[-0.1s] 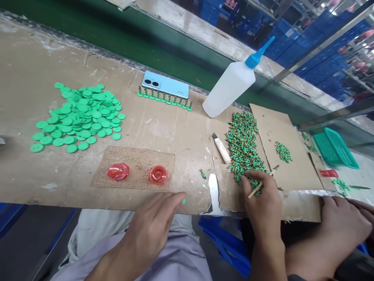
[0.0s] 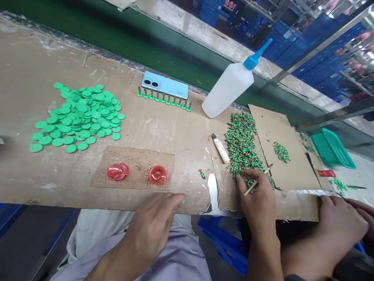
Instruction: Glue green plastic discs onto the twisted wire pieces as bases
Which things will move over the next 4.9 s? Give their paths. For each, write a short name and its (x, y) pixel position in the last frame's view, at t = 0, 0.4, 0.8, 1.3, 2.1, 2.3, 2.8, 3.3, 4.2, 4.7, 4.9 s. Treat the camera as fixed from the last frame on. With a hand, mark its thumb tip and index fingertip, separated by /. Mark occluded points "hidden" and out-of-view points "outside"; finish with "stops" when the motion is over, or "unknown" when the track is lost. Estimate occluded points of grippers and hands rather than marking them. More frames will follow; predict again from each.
wooden stick tool with metal tip: (258, 180) (257, 206) (221, 225) (199, 206) (217, 206) (223, 203) (228, 198) (250, 196) (224, 205) (230, 203) (235, 202)
green, black and yellow twisted wire piece: hidden (228, 191) (175, 212) (171, 210) (179, 210) (181, 204) (184, 206) (182, 221) (219, 267) (211, 261) (188, 227)
left hand: (171, 205)/(186, 199) (180, 218)/(190, 212) (183, 211)/(182, 210) (173, 211)/(176, 209) (178, 212)/(181, 212) (177, 205)/(184, 197) (180, 211)/(188, 208) (182, 222)/(185, 220) (239, 280)/(216, 263) (223, 274)/(207, 260) (194, 232)/(189, 230)
right hand: (238, 175)/(243, 173) (231, 195)/(245, 200) (197, 217)/(203, 217) (183, 207)/(181, 203) (200, 205)/(197, 199) (210, 211)/(207, 189) (222, 206)/(215, 192) (256, 193)/(254, 203) (230, 193)/(220, 192) (235, 196)/(228, 198) (235, 201)/(229, 198)

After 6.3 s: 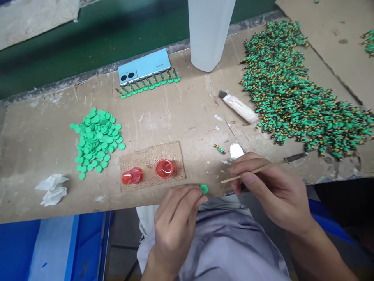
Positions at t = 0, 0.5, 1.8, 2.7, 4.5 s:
wooden stick tool with metal tip: (264, 168) (265, 169) (265, 170) (258, 172) hidden
right hand: (241, 175)/(231, 175) (241, 177)/(232, 178) (240, 177)/(232, 179) (230, 179)/(229, 186) unknown

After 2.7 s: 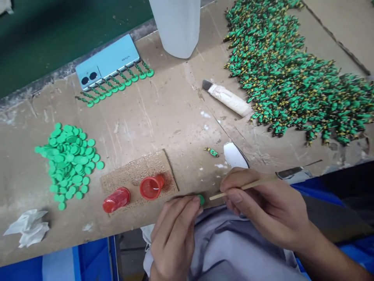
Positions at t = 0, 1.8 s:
left hand: (192, 207)/(201, 203) (196, 216)/(203, 206)

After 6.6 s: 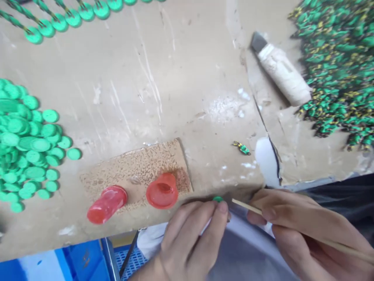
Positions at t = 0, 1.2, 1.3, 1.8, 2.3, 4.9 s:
wooden stick tool with metal tip: hidden (248, 219) (245, 217) (231, 214) (230, 212) hidden
left hand: (213, 218)/(224, 207) (229, 214)/(231, 217) (228, 213)/(230, 213) (226, 219)/(232, 216) (222, 223)/(233, 214) (210, 228)/(226, 218)

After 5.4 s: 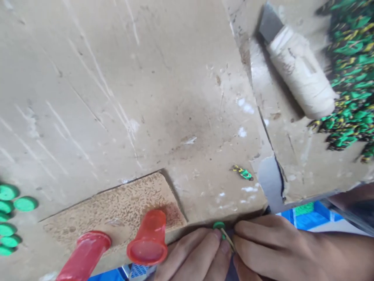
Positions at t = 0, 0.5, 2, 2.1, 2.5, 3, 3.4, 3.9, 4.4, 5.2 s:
wooden stick tool with metal tip: (230, 243) (239, 239) (229, 235) (229, 234) outside outside outside outside outside hidden
green plastic disc: (219, 226) (219, 226) (219, 226) (219, 226) (219, 226) (223, 232) outside outside hidden (221, 230)
green, black and yellow twisted wire piece: hidden hidden hidden hidden hidden (219, 263) outside hidden hidden hidden
right hand: (226, 261)/(246, 266) outside/(238, 267) (234, 256)/(252, 280) (233, 262)/outside outside outside (318, 251)/(304, 261) (301, 247)/(292, 254) (314, 260)/(295, 262) outside

